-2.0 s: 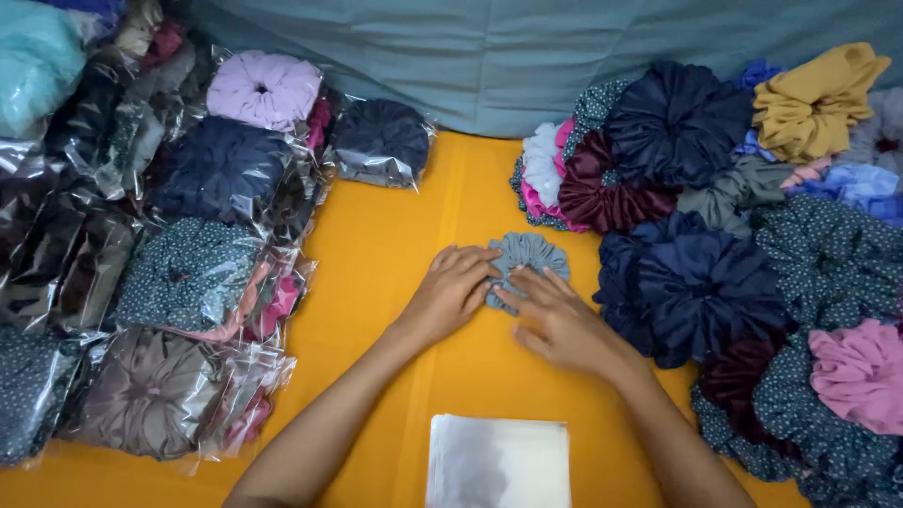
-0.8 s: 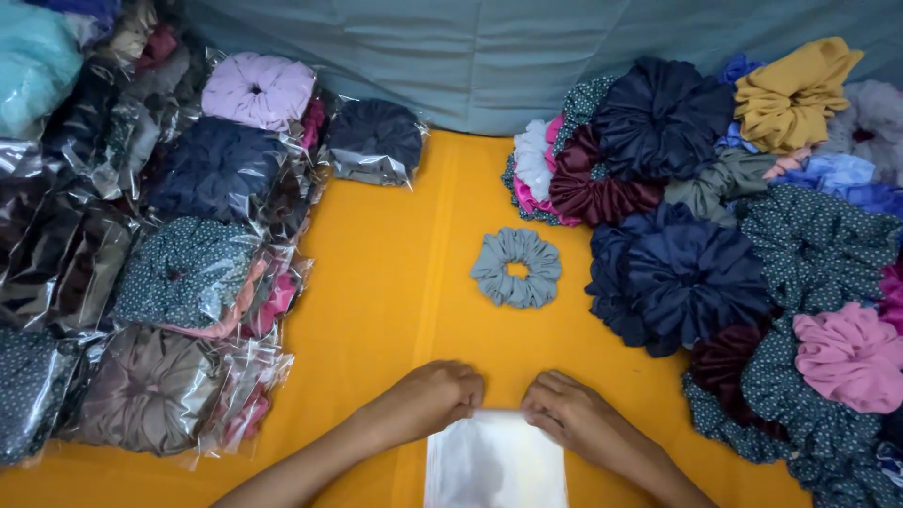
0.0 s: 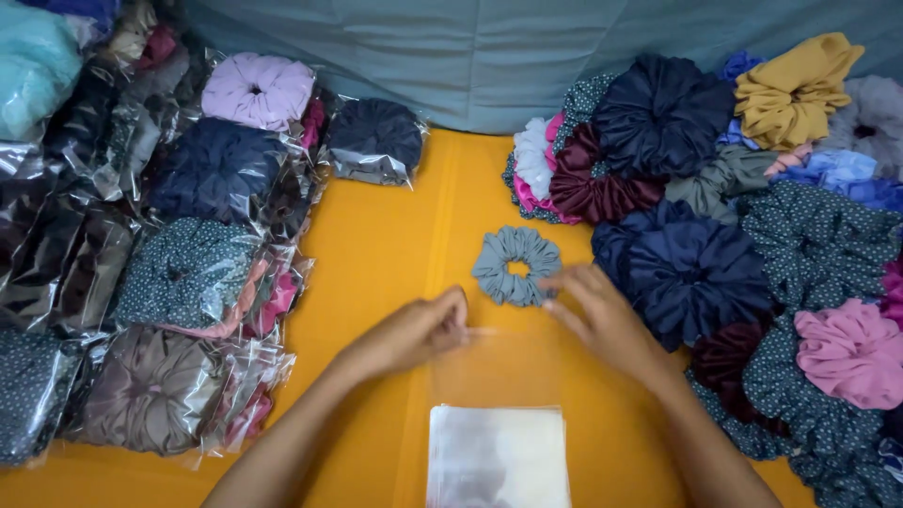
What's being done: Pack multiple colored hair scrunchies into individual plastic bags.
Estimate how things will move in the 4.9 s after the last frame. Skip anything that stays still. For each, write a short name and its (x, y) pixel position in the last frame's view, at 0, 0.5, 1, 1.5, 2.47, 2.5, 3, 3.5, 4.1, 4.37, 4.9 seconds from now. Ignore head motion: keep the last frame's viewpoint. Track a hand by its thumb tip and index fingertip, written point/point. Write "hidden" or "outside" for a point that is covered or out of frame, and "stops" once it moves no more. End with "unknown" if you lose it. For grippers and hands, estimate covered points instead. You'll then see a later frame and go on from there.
small gray scrunchie: (516, 267) (508, 270) (555, 305) (527, 329) (498, 350) (498, 351) (499, 341) (506, 310) (504, 298) (502, 295) (498, 278)
clear plastic bag: (494, 378) (448, 321) (469, 287) (476, 284) (475, 264) (476, 265) (481, 263) (478, 259) (472, 255) (473, 256) (479, 262)
left hand: (461, 347)/(457, 328) (430, 264)/(438, 262) (441, 239)/(458, 237) (475, 297)/(478, 289) (475, 312)/(493, 297) (476, 315)/(492, 297) (466, 310)/(496, 290) (472, 312)/(504, 290) (464, 324)/(494, 278) (466, 329)/(496, 281) (469, 334)/(500, 286)
right hand: (547, 309)/(542, 289) (513, 269)/(486, 248) (560, 300)/(549, 273) (533, 318)/(519, 289) (503, 342)/(485, 323) (502, 342)/(485, 322) (503, 326)/(496, 309) (507, 301)/(514, 253) (518, 307)/(516, 302) (510, 329)/(490, 305) (475, 338)/(474, 306)

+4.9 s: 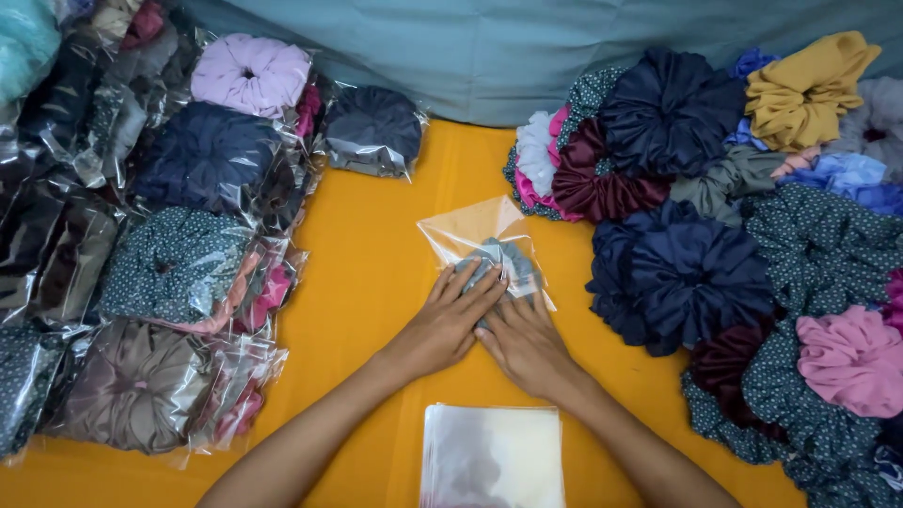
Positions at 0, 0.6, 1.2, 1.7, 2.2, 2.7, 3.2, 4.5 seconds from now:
small gray scrunchie: (502, 275) (505, 277) (492, 252) (492, 249) (502, 251) (500, 254) stops
clear plastic bag: (484, 258) (493, 276) stops
left hand: (472, 331)/(505, 284) (466, 350)/(515, 304) (461, 355)/(513, 299) (499, 325)/(517, 269) (488, 275)/(485, 229) (492, 291)/(505, 250) (491, 292)/(505, 250) (531, 290)/(539, 246)
right hand: (478, 335)/(477, 303) (480, 343)/(477, 314) (470, 317)/(461, 282) (459, 313)/(459, 260) (481, 299)/(474, 250) (476, 332)/(487, 290) (554, 279)/(559, 264) (551, 292)/(552, 263)

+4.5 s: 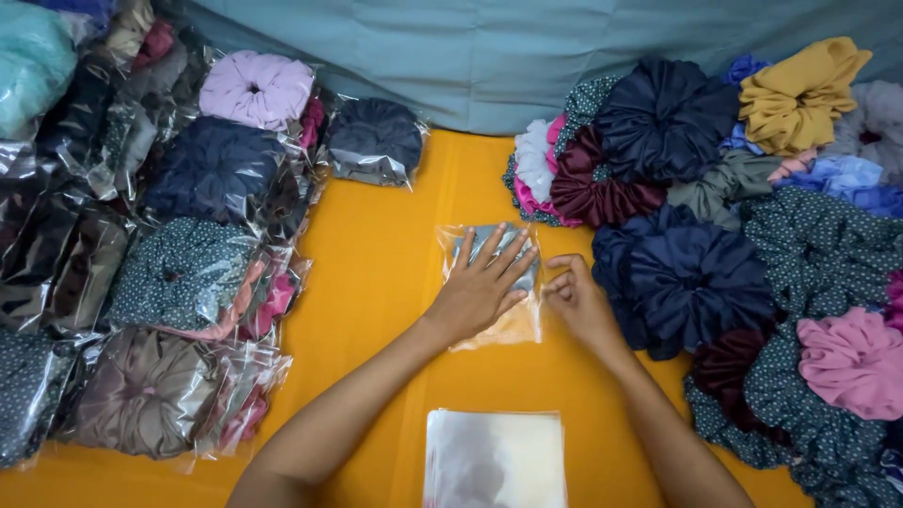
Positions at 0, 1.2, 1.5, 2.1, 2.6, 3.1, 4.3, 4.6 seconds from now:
small gray scrunchie: (495, 261) (498, 265) (499, 263) (503, 262) (506, 265) (506, 267) (507, 285) (499, 294)
clear plastic bag: (492, 282) (496, 275) (498, 271) (503, 263) (506, 265) (506, 267) (504, 283) (497, 294)
left hand: (528, 293)/(536, 250) (523, 300)/(540, 263) (496, 307)/(500, 305) (460, 312)/(469, 299) (470, 291)/(467, 289) (465, 290)/(461, 285) (464, 258)/(464, 252) (460, 264)/(449, 244)
right hand: (550, 295)/(550, 266) (543, 318)/(535, 314) (539, 314)/(538, 312) (549, 298)/(545, 295) (554, 293)/(551, 291) (551, 295)/(545, 287) (554, 262)/(545, 257) (540, 270)/(545, 258)

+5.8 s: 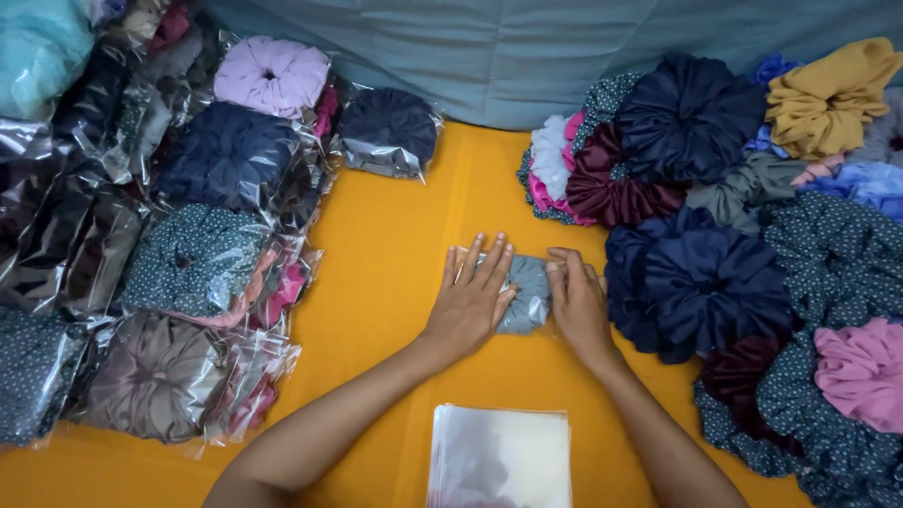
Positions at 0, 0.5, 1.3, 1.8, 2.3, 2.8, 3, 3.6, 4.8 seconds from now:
left hand: (514, 291)/(512, 248) (512, 292)/(512, 250) (514, 292)/(513, 250) (516, 290)/(513, 251) (516, 290)/(513, 251) (514, 291)/(513, 249) (514, 291)/(513, 249) (515, 290)/(513, 250) (473, 264)/(467, 255)
right hand: (551, 264)/(549, 250) (518, 302)/(524, 260) (518, 303)/(523, 261) (517, 303)/(524, 260) (517, 303)/(524, 260) (516, 303)/(523, 260) (517, 304)/(524, 260) (515, 305)/(524, 260) (532, 295)/(535, 253)

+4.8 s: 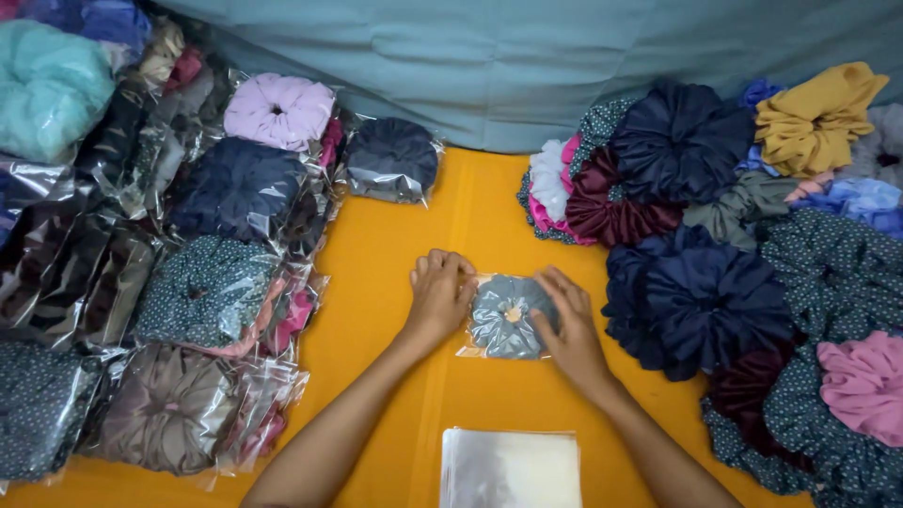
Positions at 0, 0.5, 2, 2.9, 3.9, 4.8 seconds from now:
small gray scrunchie: (512, 315) (499, 306) (404, 140) (400, 147) (382, 146) (382, 146)
clear plastic bag: (509, 315) (499, 306) (404, 144) (400, 148) (385, 149) (385, 149)
navy satin scrunchie: (681, 141) (681, 141) (681, 141) (681, 141) (687, 129) (506, 288)
left hand: (474, 284)/(469, 276) (464, 265)/(455, 248) (383, 135)/(382, 112) (420, 147)/(407, 119) (588, 154)/(599, 147) (476, 288)/(477, 257)
right hand: (533, 314)/(534, 273) (534, 314)/(558, 257) (414, 143)/(436, 114) (564, 169)/(573, 135) (676, 170)/(711, 110) (521, 359)/(498, 301)

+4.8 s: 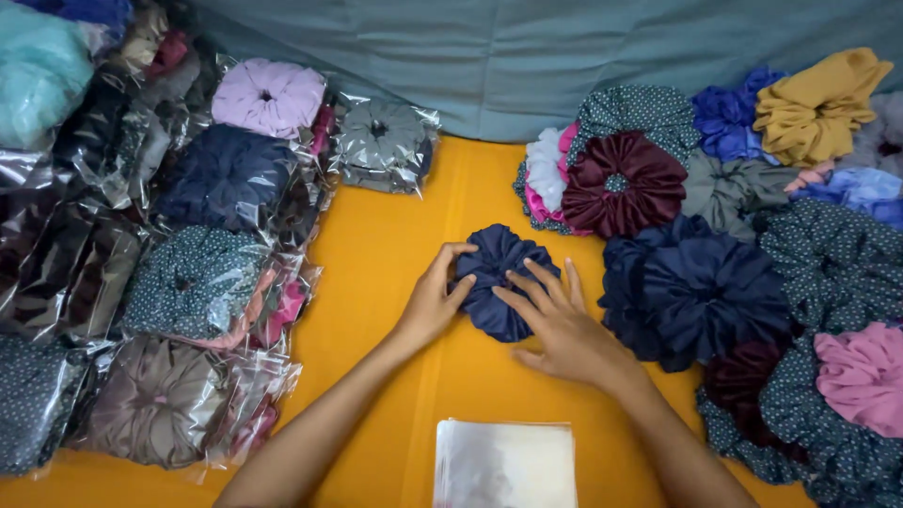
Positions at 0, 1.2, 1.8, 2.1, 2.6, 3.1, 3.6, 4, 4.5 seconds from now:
navy satin scrunchie: (505, 281) (511, 271) (511, 268) stops
left hand: (475, 281)/(476, 250) (467, 319)/(485, 304) (486, 317)/(476, 308) (485, 315)/(482, 311) (484, 310)/(492, 291) (487, 308)/(487, 308) (478, 311)/(496, 297) (477, 307)/(495, 298) (475, 303)/(489, 298)
right hand: (520, 353)/(497, 295) (514, 314)/(513, 312) (503, 317)/(511, 313) (514, 311)/(504, 306) (516, 313)/(517, 314) (522, 314)/(516, 313) (509, 312)/(509, 309) (510, 319)/(500, 300) (490, 323)/(512, 304)

